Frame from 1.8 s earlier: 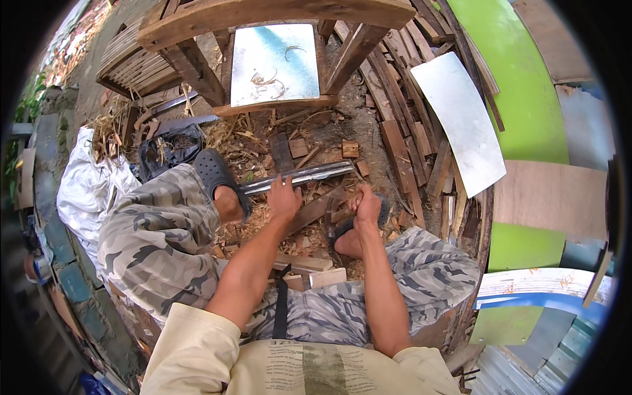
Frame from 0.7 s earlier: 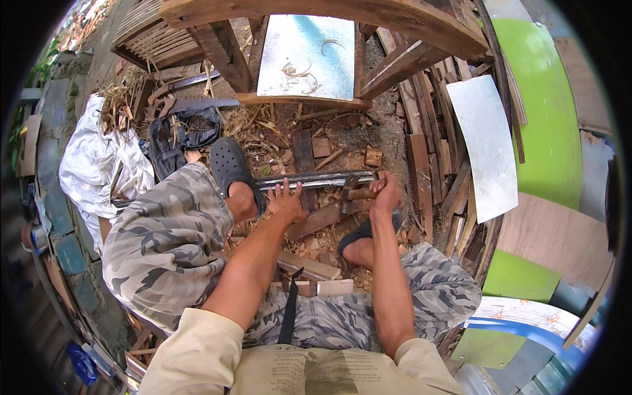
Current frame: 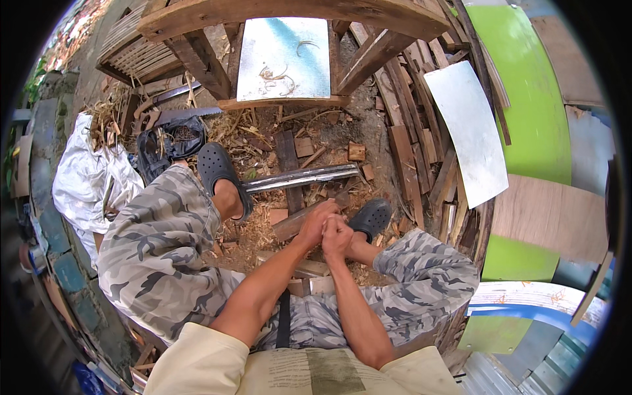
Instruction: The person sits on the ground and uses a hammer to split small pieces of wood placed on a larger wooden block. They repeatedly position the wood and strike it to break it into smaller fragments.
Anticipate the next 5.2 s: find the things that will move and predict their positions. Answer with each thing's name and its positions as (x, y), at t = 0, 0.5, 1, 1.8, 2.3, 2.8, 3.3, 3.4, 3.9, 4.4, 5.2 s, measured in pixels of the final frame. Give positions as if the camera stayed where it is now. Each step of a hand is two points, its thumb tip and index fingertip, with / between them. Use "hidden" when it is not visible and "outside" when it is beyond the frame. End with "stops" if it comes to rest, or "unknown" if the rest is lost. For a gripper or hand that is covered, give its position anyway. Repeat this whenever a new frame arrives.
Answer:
claw hammer with wooden handle: (331, 219) (338, 230) (322, 245) (325, 181) (313, 186) (316, 187) (312, 186) (315, 185) (394, 188) (332, 245) (317, 232)
long wooden strip with one white-streaked side: (267, 184) (267, 184) (267, 184) (248, 187) (248, 186) (246, 185) (246, 185) (247, 184) (256, 185) (264, 191) (264, 191)
left hand: (336, 216)/(336, 211) (318, 203)/(314, 205) (308, 213)/(309, 215) (273, 208)/(276, 183) (265, 212)/(277, 185) (262, 212)/(276, 187) (256, 212)/(274, 187) (258, 212)/(275, 187) (288, 192)/(282, 189) (322, 217)/(322, 223) (304, 215)/(307, 211)
right hand: (333, 211)/(327, 227) (360, 220)/(360, 245) (340, 228)/(345, 254) (291, 198)/(307, 202) (272, 212)/(285, 213) (271, 215)/(283, 211) (288, 223)/(299, 219) (292, 223)/(302, 220) (420, 175)/(422, 200) (342, 237)/(348, 257) (325, 228)/(330, 242)

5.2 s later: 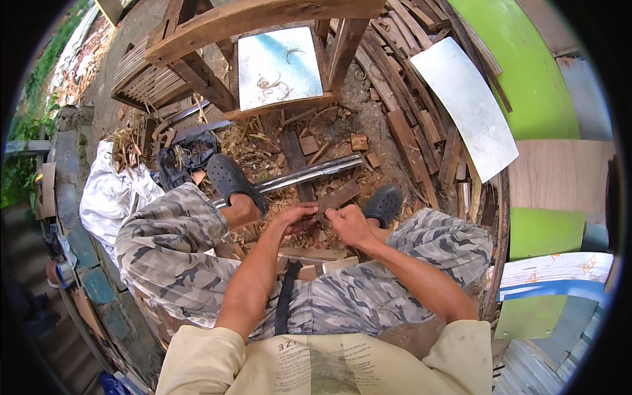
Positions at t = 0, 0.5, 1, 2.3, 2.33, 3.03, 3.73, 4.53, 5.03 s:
claw hammer with wooden handle: (322, 217) (337, 208) (340, 207) (323, 171) (324, 171) (299, 169) (306, 163) (302, 167) (294, 170)
long wooden strip with one white-streaked side: (269, 185) (264, 184) (263, 186) (238, 182) (239, 182) (271, 175) (261, 181) stops
left hand: (316, 209)/(318, 206) (297, 193)/(292, 181) (296, 181)/(294, 172) (303, 187)/(292, 173) (302, 185)/(292, 173) (282, 175)/(274, 174) (269, 192)/(261, 180) (275, 214)/(273, 193) (266, 195)/(262, 187)
right hand: (328, 211)/(337, 227) (332, 211)/(346, 227) (332, 211)/(346, 227) (362, 138)/(356, 143) (363, 138)/(356, 143) (321, 167)/(322, 157) (320, 173)/(336, 164) (322, 169)/(325, 157) (314, 166)/(317, 163)

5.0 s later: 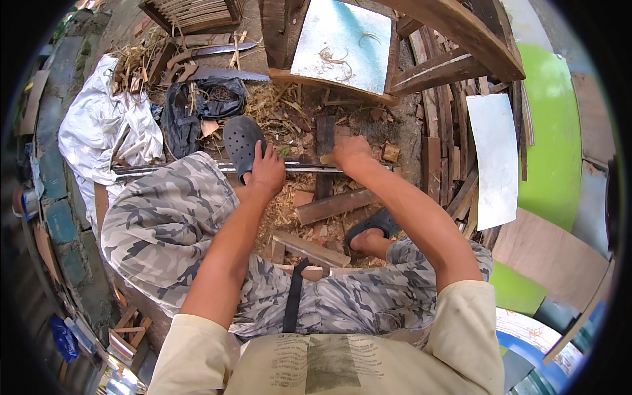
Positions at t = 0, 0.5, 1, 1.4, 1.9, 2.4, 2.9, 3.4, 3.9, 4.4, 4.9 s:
claw hammer with wooden handle: (322, 159) (347, 170) (323, 167) (350, 182) (341, 152) (336, 127) (344, 123) (346, 162) (349, 167) (338, 152) (288, 149)
long wooden strip with one white-streaked side: (292, 167) (280, 165) (278, 166) (277, 165) (298, 166) (298, 166) (299, 166) (299, 166) (300, 166) (301, 167) (226, 166)
left hand: (279, 173)/(277, 161) (319, 171)/(310, 155) (318, 166)/(314, 158) (313, 177)/(312, 165) (286, 180)/(293, 160) unknown
right hand: (345, 163)/(348, 160) (346, 175)/(351, 165) (322, 178)/(328, 158) (349, 195)/(356, 189) (347, 162)/(349, 162) (346, 137)/(348, 143) (347, 140)/(348, 144) (352, 170)/(351, 170) (360, 177)/(362, 170) (321, 153)/(328, 155) (281, 152)/(289, 146)

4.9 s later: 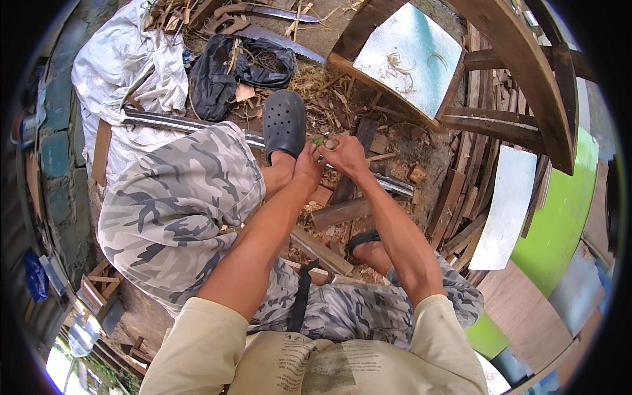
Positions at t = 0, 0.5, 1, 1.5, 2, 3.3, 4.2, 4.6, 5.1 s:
claw hammer with wooden handle: (330, 145) (378, 171) (386, 192) (351, 138) (375, 173) (365, 177) (361, 177) (365, 176) (365, 209)
long wooden strip with one white-streaked side: (255, 139) (333, 163) (325, 158) (317, 158) (322, 157) (322, 159) (327, 160) stops
left hand: (313, 177)/(326, 156) (311, 179)/(326, 154) (310, 165)/(315, 144) (306, 173)/(310, 151) (307, 171)/(315, 156) (308, 184)/(313, 163) (308, 172)/(321, 153) stops
right hand: (322, 147)/(331, 142) (390, 163)/(391, 171) (389, 183)/(389, 193) (342, 137)/(348, 148) (390, 158)/(389, 168) (375, 160)/(370, 168) (381, 139)/(374, 151) (392, 155)/(389, 166) (387, 209)/(384, 210)

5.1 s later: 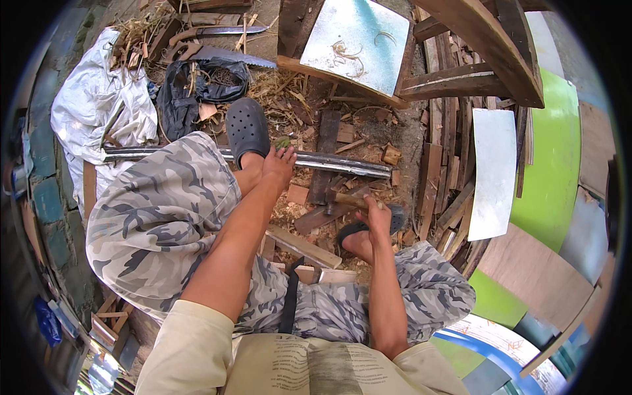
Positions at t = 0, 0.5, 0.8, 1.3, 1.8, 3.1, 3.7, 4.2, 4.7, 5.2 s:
claw hammer with wooden handle: (347, 200) (343, 205) (361, 173) (348, 164) (336, 151) (345, 140) (342, 158) (365, 170) (338, 186) (329, 178)
right hand: (368, 197)/(366, 198) (351, 213)/(347, 212) (372, 189)/(375, 178) (346, 183)/(358, 175) (340, 172)/(348, 158) (350, 154)/(353, 143) (368, 168)/(358, 154) (377, 183)/(386, 182) (333, 203)/(338, 200) (326, 195)/(333, 196)

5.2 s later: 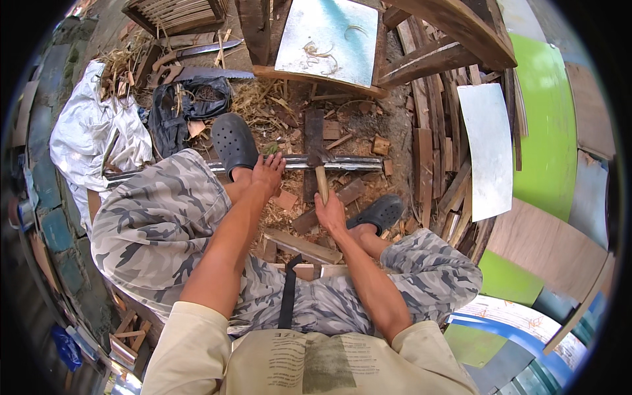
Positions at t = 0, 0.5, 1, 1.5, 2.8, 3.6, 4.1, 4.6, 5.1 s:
claw hammer with wooden handle: (320, 178) (324, 181) (367, 224) (378, 209) (343, 233) (396, 203) (401, 202) (395, 207) (394, 194)
long wooden strip with one white-streaked side: (290, 162) (291, 163) (284, 162) (259, 162) (269, 162) (258, 157) (286, 167) (371, 164) (269, 141)
left hand: (274, 187)/(284, 161) (276, 190)/(282, 160) (276, 193)/(280, 167) (292, 198)/(281, 187) (290, 172)/(287, 153) (282, 177)/(272, 145) (340, 183)/(314, 160) (430, 187)/(405, 155) (336, 152)/(293, 143)
right hand: (318, 195)/(326, 194) (320, 194)/(326, 199) (366, 244)/(370, 244) (373, 229)/(382, 234) (340, 252)/(349, 257) (387, 214)/(377, 223) (397, 204)/(388, 212) (398, 201)/(388, 207) (391, 196)/(381, 203)

